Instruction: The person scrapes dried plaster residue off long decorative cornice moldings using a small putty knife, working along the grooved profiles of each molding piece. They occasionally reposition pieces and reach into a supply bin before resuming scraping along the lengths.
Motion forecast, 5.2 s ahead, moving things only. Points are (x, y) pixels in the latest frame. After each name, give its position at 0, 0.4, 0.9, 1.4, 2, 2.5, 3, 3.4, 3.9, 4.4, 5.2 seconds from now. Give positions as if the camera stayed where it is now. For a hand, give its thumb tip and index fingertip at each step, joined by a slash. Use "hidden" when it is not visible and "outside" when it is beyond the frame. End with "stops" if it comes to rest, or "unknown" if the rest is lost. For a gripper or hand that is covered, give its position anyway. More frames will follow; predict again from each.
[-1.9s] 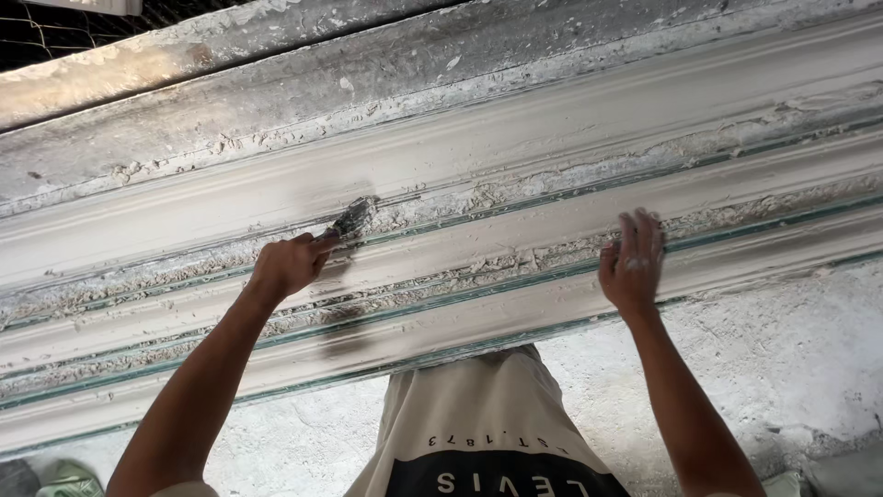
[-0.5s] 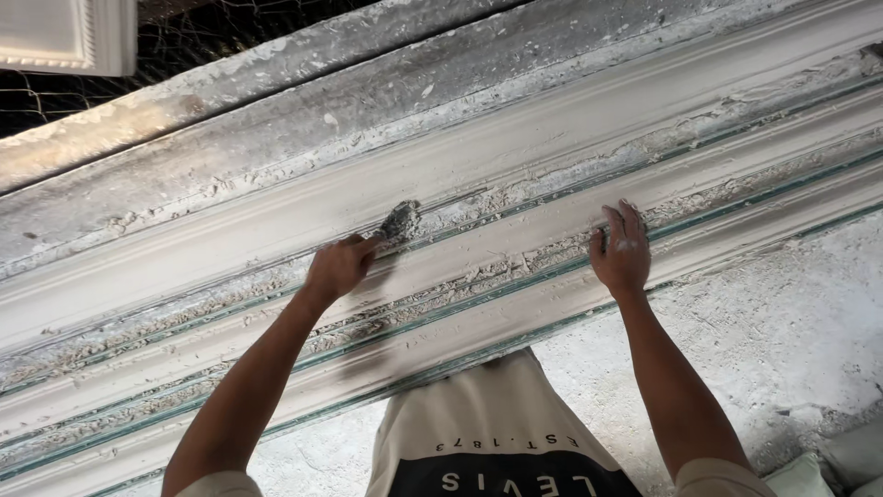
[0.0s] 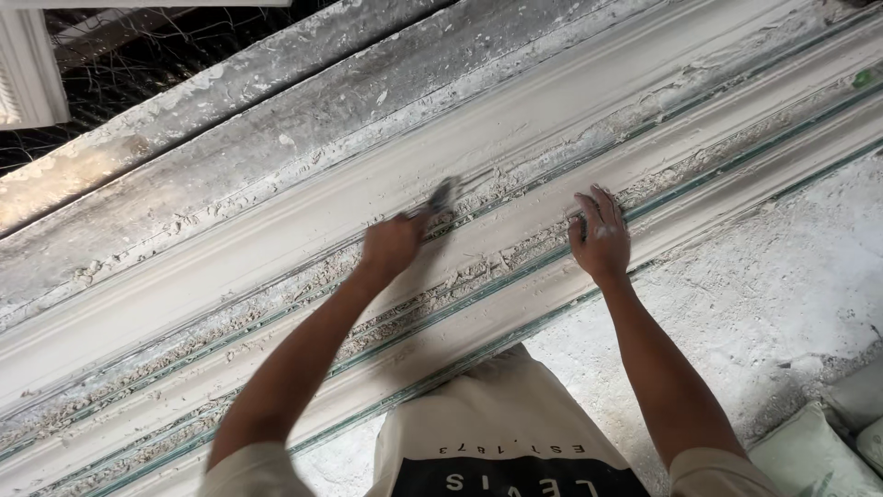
small putty knife with dark handle: (436, 203) (503, 173) (449, 206) (423, 212) (486, 177) (558, 147) (413, 223) (535, 165) (527, 160) (435, 217) (589, 135)
left hand: (424, 227)/(429, 210) (490, 197)/(496, 185) (435, 233)/(446, 217) (406, 237)/(417, 224) (477, 202)/(477, 192) (545, 172)/(549, 156) (406, 248)/(408, 222) (517, 191)/(531, 167) (525, 186)/(520, 180) (428, 238)/(432, 225) (579, 164)/(579, 152)
right hand: (578, 218)/(580, 194) (579, 221)/(581, 196) (571, 227)/(579, 202) (572, 227)/(576, 202) (567, 224)/(570, 200) (551, 241)/(553, 217) (654, 184)/(657, 160) (663, 178)/(661, 156) (663, 176)/(664, 154) (662, 183)/(666, 162) (658, 186)/(662, 164)

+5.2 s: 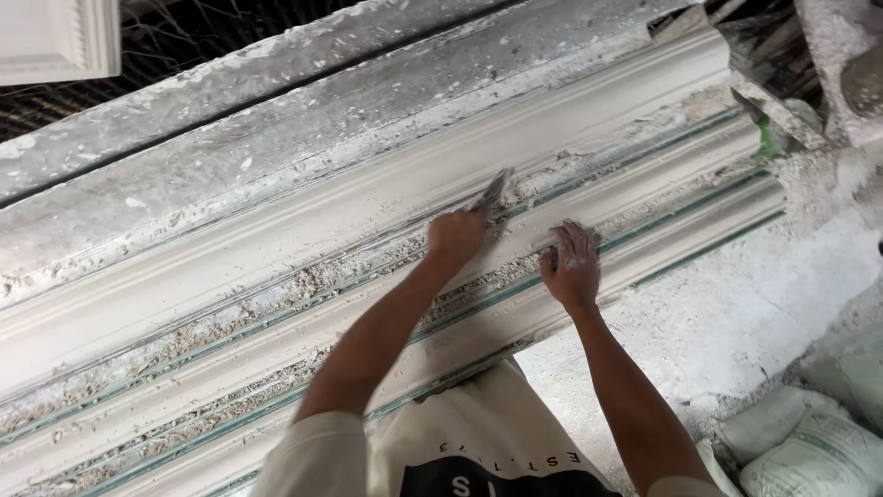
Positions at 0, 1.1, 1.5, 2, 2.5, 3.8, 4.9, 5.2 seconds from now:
small putty knife with dark handle: (490, 195) (419, 227) (513, 189) (505, 192) (502, 195) (530, 178) (549, 165) (586, 148)
left hand: (479, 223)/(482, 210) (407, 257)/(414, 242) (504, 216)/(510, 208) (492, 222)/(496, 208) (499, 220)/(501, 209) (518, 205)/(520, 193) (536, 191)/(539, 184) (564, 178)/(568, 166)
right hand: (550, 250)/(555, 230) (543, 257)/(548, 235) (540, 259)/(542, 240) (652, 192)/(658, 168) (647, 195)/(653, 170) (690, 123)/(702, 106) stops

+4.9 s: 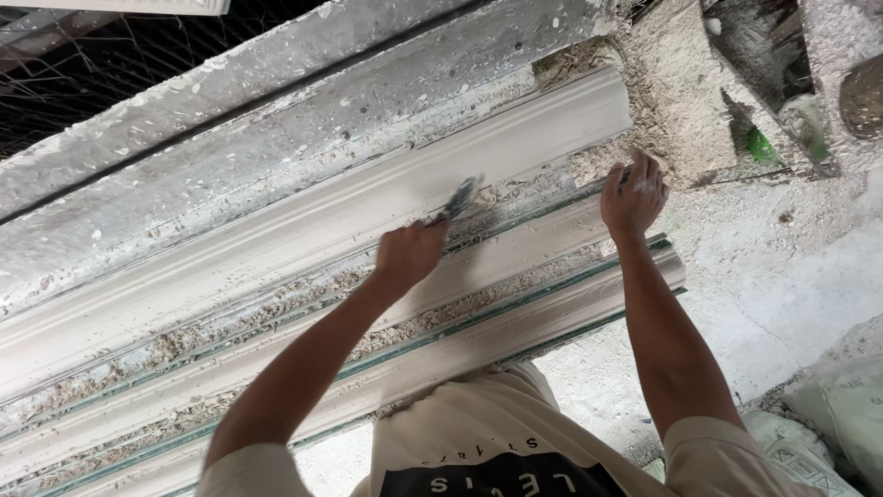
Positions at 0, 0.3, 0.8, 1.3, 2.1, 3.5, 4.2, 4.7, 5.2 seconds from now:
small putty knife with dark handle: (455, 204) (495, 187) (486, 191) (528, 169) (609, 150) (423, 244) (418, 243) (470, 222) (529, 202)
left hand: (438, 233)/(445, 224) (468, 221)/(477, 205) (481, 223)/(490, 207) (517, 203)/(523, 193) (601, 181)/(595, 184) (403, 274)/(418, 253) (417, 257)/(422, 245) (438, 252)/(454, 230) (495, 226)/(512, 205)

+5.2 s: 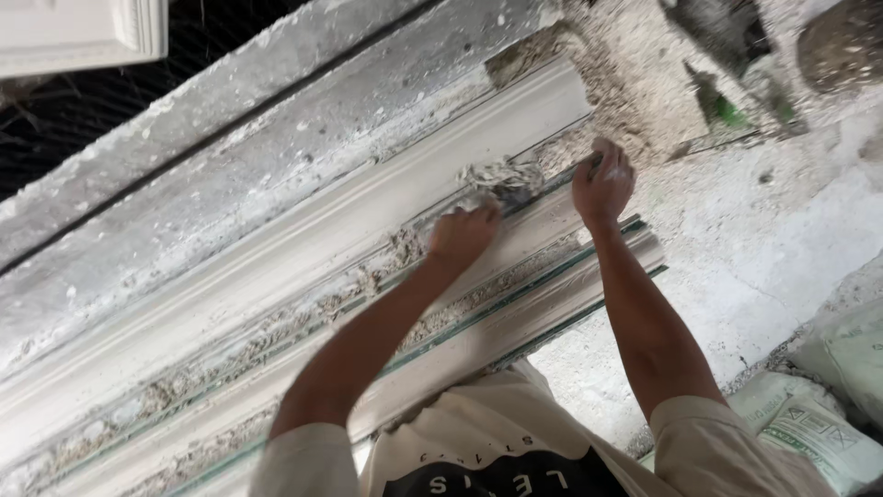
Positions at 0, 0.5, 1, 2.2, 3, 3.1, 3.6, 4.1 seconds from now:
small putty knife with dark handle: (505, 199) (528, 181) (389, 260) (533, 172) (560, 163) (521, 205) (370, 320) (237, 455)
left hand: (475, 227)/(489, 204) (508, 207)/(517, 185) (380, 272)/(386, 254) (532, 187)/(534, 168) (562, 197)/(558, 178) (520, 228)/(530, 205) (389, 349)/(356, 331) (262, 464)/(235, 462)
right hand: (591, 152)/(597, 132) (591, 155)/(596, 136) (595, 156)/(598, 137) (593, 146)/(596, 129) (591, 152)/(602, 127) (597, 155)/(603, 126) (593, 133)/(608, 105) (304, 322)/(307, 315)

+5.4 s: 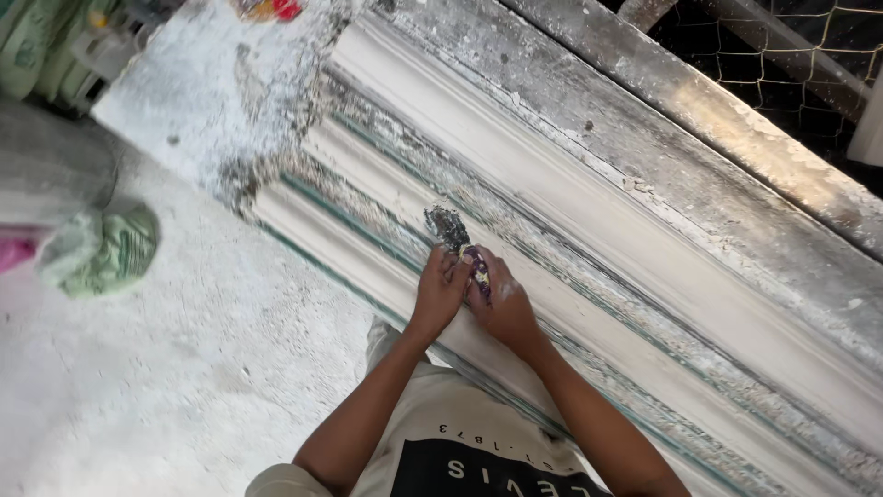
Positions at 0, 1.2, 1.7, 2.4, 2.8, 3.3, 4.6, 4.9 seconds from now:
small putty knife with dark handle: (459, 246) (436, 116) (443, 111) (425, 101) (427, 109) (464, 127) (618, 231) (584, 197)
left hand: (467, 265)/(462, 256) (412, 119)/(414, 113) (420, 115)/(420, 107) (423, 110)/(437, 128) (400, 101)/(410, 95) (437, 102)/(455, 111) (601, 213)/(610, 218) (566, 185)/(583, 185)
right hand: (468, 284)/(480, 245) (441, 125)/(446, 114) (442, 114)/(443, 104) (457, 175)/(447, 191) (586, 313)/(612, 304) (570, 308)/(595, 296) (574, 303)/(602, 294) (582, 324)/(611, 310)

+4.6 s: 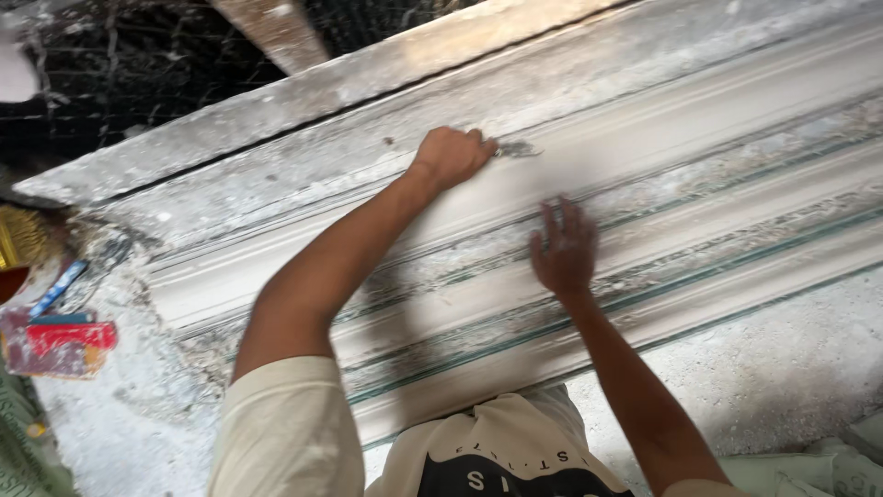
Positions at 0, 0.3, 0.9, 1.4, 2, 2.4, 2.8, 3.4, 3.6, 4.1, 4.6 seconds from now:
small putty knife with dark handle: (505, 149) (455, 154) (568, 118) (622, 98) (598, 105) (643, 81) (749, 50) (819, 31) (799, 24) outside outside
left hand: (479, 153)/(490, 146) (432, 165)/(444, 146) (544, 122)/(550, 113) (590, 103)/(604, 94) (569, 118)/(589, 91) (629, 87)/(603, 80) (717, 52)/(729, 46) (790, 38)/(794, 29) (771, 33)/(772, 26) (851, 14)/(861, 4) outside
right hand: (538, 230)/(548, 200) (560, 236)/(567, 203) (706, 165)/(716, 136) (681, 169)/(696, 140) (824, 124)/(836, 91) (827, 121)/(839, 89) (826, 125)/(836, 93) (807, 136)/(815, 104) (810, 150)/(823, 110) outside outside

